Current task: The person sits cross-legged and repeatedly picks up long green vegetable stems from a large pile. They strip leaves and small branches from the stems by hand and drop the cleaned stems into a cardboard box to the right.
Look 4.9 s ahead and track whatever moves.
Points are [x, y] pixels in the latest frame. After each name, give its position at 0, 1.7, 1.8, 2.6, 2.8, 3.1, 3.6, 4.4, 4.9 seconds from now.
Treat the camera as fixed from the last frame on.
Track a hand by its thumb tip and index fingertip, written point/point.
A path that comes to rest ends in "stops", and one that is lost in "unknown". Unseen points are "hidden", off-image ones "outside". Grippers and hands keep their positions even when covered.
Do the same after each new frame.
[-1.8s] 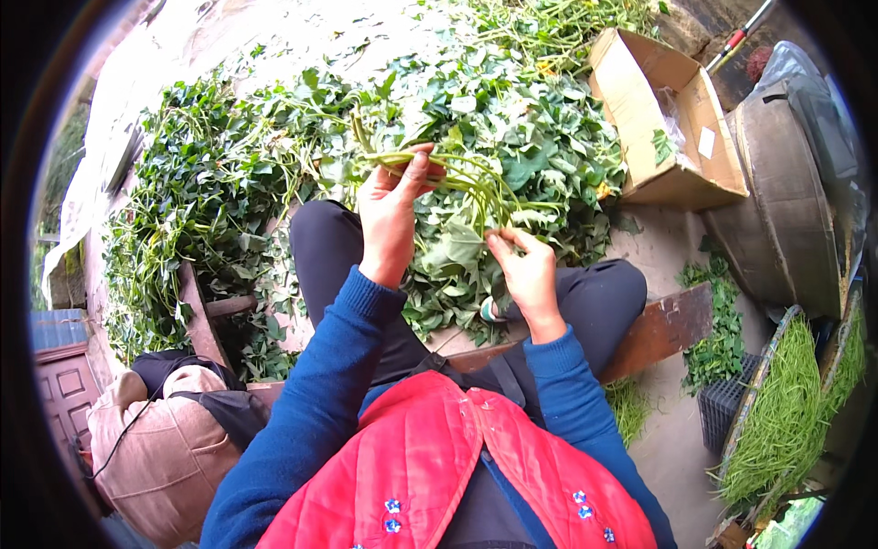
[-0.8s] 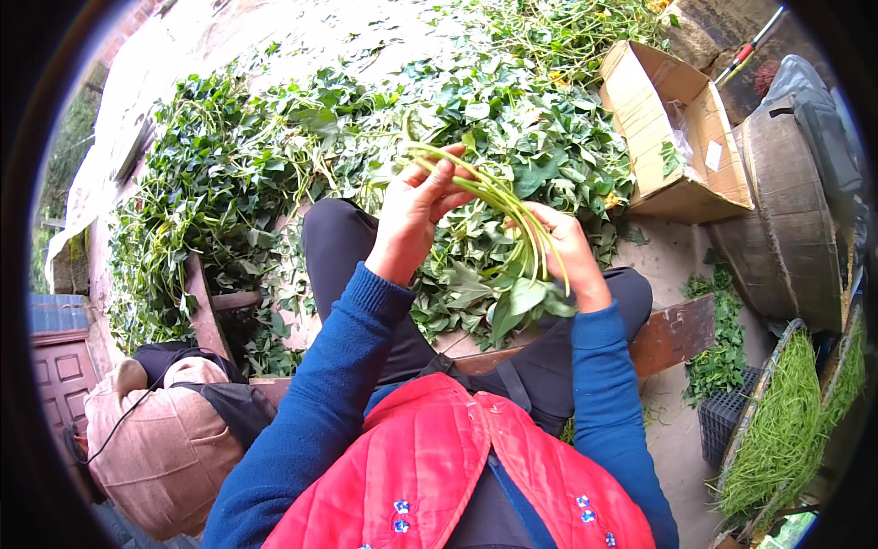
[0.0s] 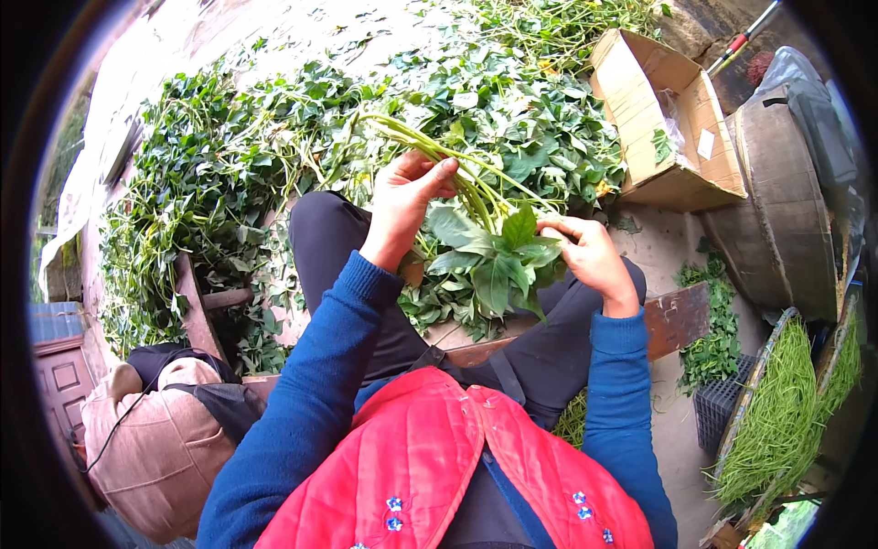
leafy sweet potato vine: [456, 165] [459, 159] [457, 154] [441, 153] [446, 145] [453, 144] [422, 135] [444, 137] [450, 145]
left hand: [451, 164]/[453, 160] [452, 161]/[453, 158] [450, 158]/[450, 154] [448, 162]/[446, 153] [442, 148]/[440, 139] [457, 152]/[455, 139] [417, 134]/[416, 127] [449, 152]/[449, 137] [442, 157]/[440, 133]
right hand: [543, 234]/[538, 226] [577, 209]/[578, 209] [590, 207]/[591, 208] [525, 231]/[527, 231] [579, 209]/[582, 206] [528, 206]/[537, 198] [543, 235]/[540, 238] [547, 191]/[547, 185] [572, 174]/[564, 177]

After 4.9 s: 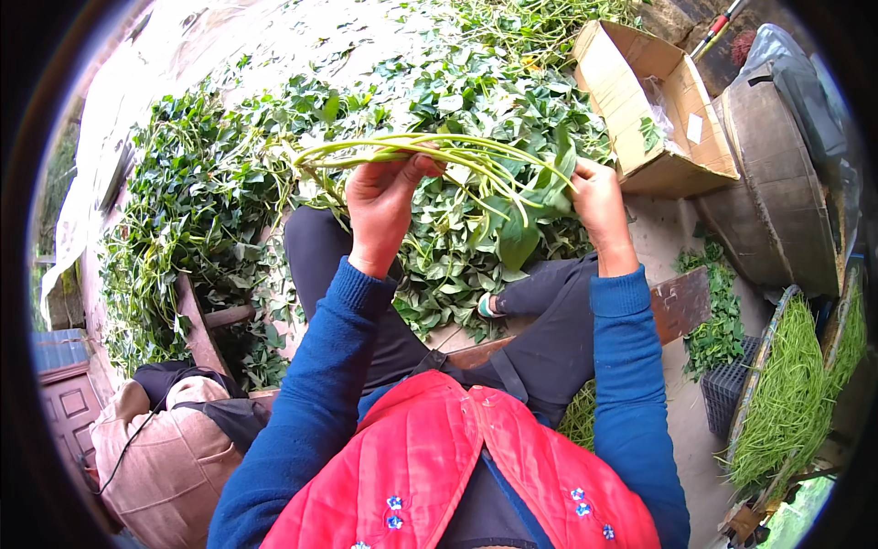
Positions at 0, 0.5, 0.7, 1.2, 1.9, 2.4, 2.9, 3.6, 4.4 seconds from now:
leafy sweet potato vine: [432, 150] [428, 158] [428, 155] [431, 154] [437, 159] [428, 148] [471, 193] [487, 229] [464, 223]
left hand: [423, 163]/[420, 140] [417, 177]/[410, 155] [407, 171]/[406, 149] [392, 159]/[400, 143] [431, 179]/[432, 156] [414, 151]/[420, 140] [476, 214]/[478, 201] [476, 195]/[484, 197] [455, 215]/[458, 209]
right hand: [557, 168]/[549, 172] [545, 190]/[526, 180] [540, 204]/[514, 190] [553, 214]/[548, 217] [539, 199]/[535, 197] [549, 232]/[548, 220] [585, 186]/[591, 174] [497, 214]/[499, 211] [513, 226]/[509, 226]

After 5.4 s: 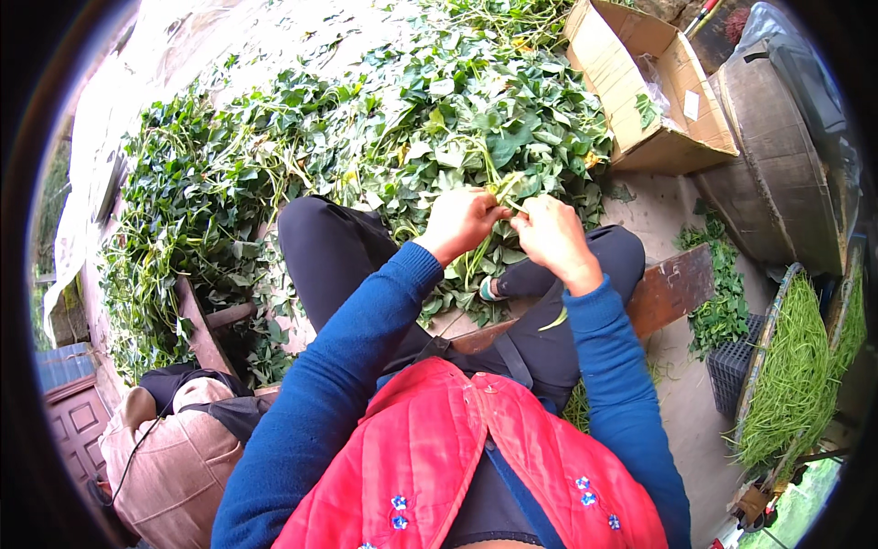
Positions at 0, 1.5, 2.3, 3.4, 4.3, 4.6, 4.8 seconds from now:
leafy sweet potato vine: [487, 206] [459, 207] [455, 219] [474, 220] [464, 226] [469, 229] [456, 234]
bunch of stripped green stalks: [546, 254] [500, 217] [512, 264] [513, 245] [519, 238] [514, 252] [512, 245]
left hand: [510, 213]/[490, 213] [457, 181]/[452, 201] [443, 172]/[453, 188] [466, 192]/[472, 205] [467, 201]/[473, 222] [469, 203]/[470, 218] [464, 216]/[455, 229]
right hand: [516, 220]/[526, 219] [486, 216]/[494, 211] [481, 228]/[482, 238] [497, 214]/[485, 227] [498, 227]/[489, 231] [498, 244]/[489, 241] [482, 240]/[479, 234]

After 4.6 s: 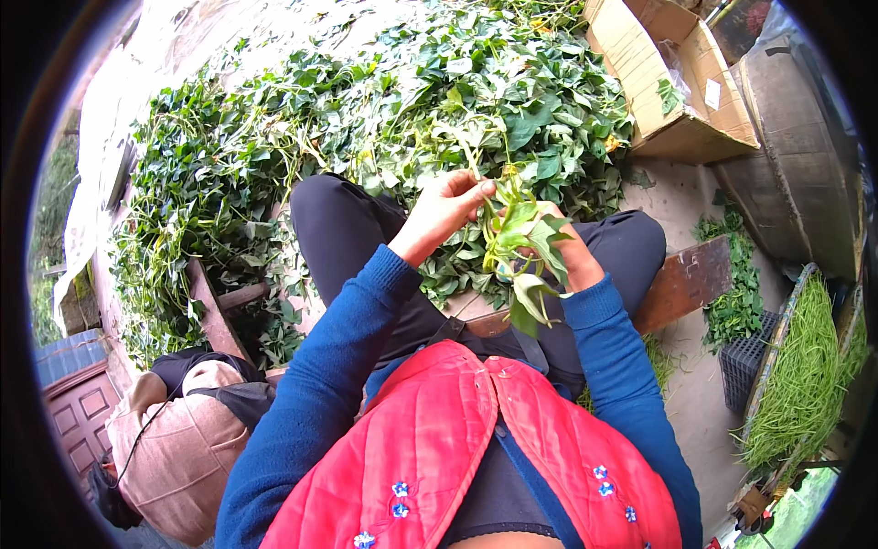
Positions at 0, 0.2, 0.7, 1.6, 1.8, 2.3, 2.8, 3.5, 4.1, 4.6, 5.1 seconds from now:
leafy sweet potato vine: [488, 209] [474, 213] [486, 197] [497, 210] [495, 207] [477, 196] [479, 185] [466, 195] [476, 194] [491, 207] [542, 205]
bunch of stripped green stalks: [535, 233] [533, 226] [530, 241] [529, 214] [528, 214] [569, 188] [534, 227] [560, 224] [549, 232] [728, 341] hidden
left hand: [488, 181]/[489, 197] [482, 195]/[473, 209] [461, 167]/[472, 170] [494, 196]/[494, 211] [491, 193]/[494, 210] [493, 187]/[489, 211] [499, 189]/[499, 199] [483, 186]/[492, 197] [498, 205]/[493, 212] [507, 251]/[498, 247] [516, 300]/[512, 279]
right hand: [519, 225]/[509, 221] [502, 220]/[498, 213] [516, 212]/[491, 216] [521, 212]/[507, 200] [521, 213]/[507, 202] [551, 160]/[546, 162] [501, 211]/[496, 204] [536, 181]/[530, 194] [517, 212]/[511, 203] [715, 345]/[727, 337] [523, 210]/[519, 209]

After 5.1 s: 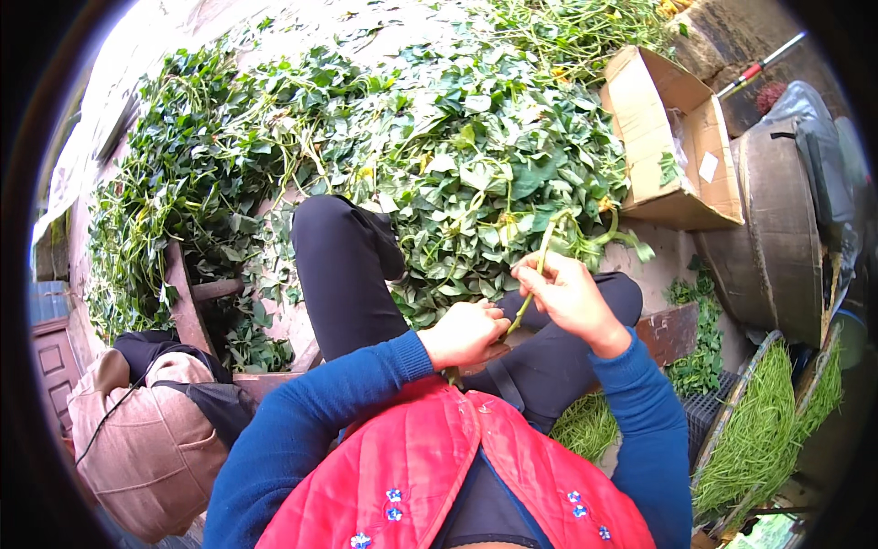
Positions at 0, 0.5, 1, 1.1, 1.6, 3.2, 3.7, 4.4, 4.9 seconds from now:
leafy sweet potato vine: [540, 268] [634, 15] hidden hidden hidden hidden hidden hidden hidden
thin curved green stalk: hidden hidden hidden hidden [499, 138] [582, 166] [601, 145] [632, 139] [642, 164]
long straight green stalk: hidden hidden hidden hidden hidden [417, 125] [524, 91] [603, 138] [650, 145]
left hand: [500, 348]/[498, 329] [429, 167]/[417, 160] [411, 103]/[417, 91] [429, 98]/[439, 86] [492, 141]/[505, 129] [424, 129]/[417, 126] [503, 133]/[503, 129] [529, 194]/[536, 200] [510, 215]/[525, 216]
right hand: [526, 273]/[521, 270] [649, 19]/[648, 24] [503, 211]/[506, 201] [509, 194]/[511, 182] [535, 151]/[513, 166] [563, 169]/[561, 167] [588, 148]/[573, 145] [616, 134]/[603, 131] [654, 148]/[644, 141]

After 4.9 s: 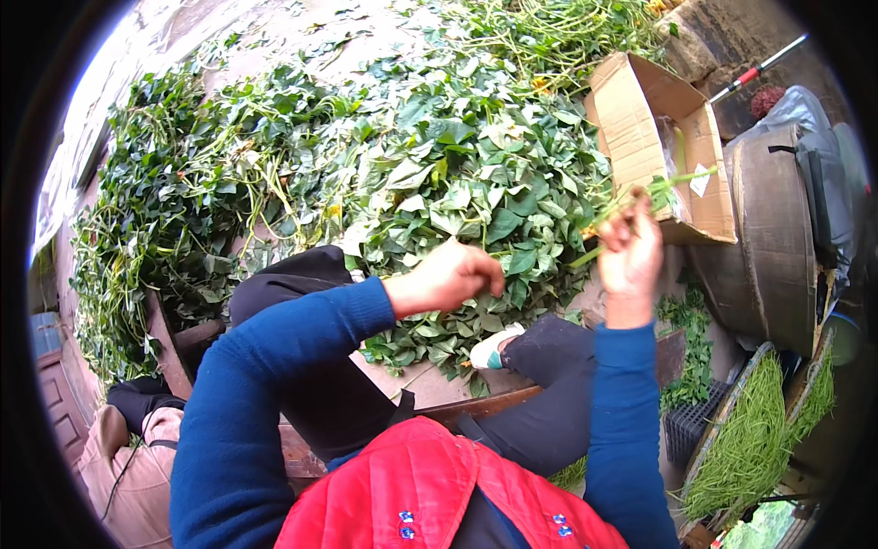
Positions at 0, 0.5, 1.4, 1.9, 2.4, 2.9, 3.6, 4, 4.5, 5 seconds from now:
green stalk with broad leaf: hidden hidden [367, 142] [396, 139] [415, 151] [470, 191] [462, 197] [455, 235] [717, 290] hidden
left hand: [481, 282]/[498, 284] [321, 142]/[318, 125] [379, 156]/[363, 145] [396, 120]/[414, 105] [409, 128]/[425, 116] [445, 167]/[456, 158] [445, 174]/[454, 172] [433, 215]/[442, 207] [423, 251]/[438, 242] [357, 187]/[355, 166]
right hand: [650, 201]/[638, 191] [665, 466]/[676, 468] [631, 292]/[629, 295] [604, 275]/[601, 279] [575, 262]/[570, 266] [473, 235]/[460, 246] [468, 239]/[462, 248] [482, 258]/[485, 258] [710, 312]/[716, 319] [696, 353]/[699, 355]

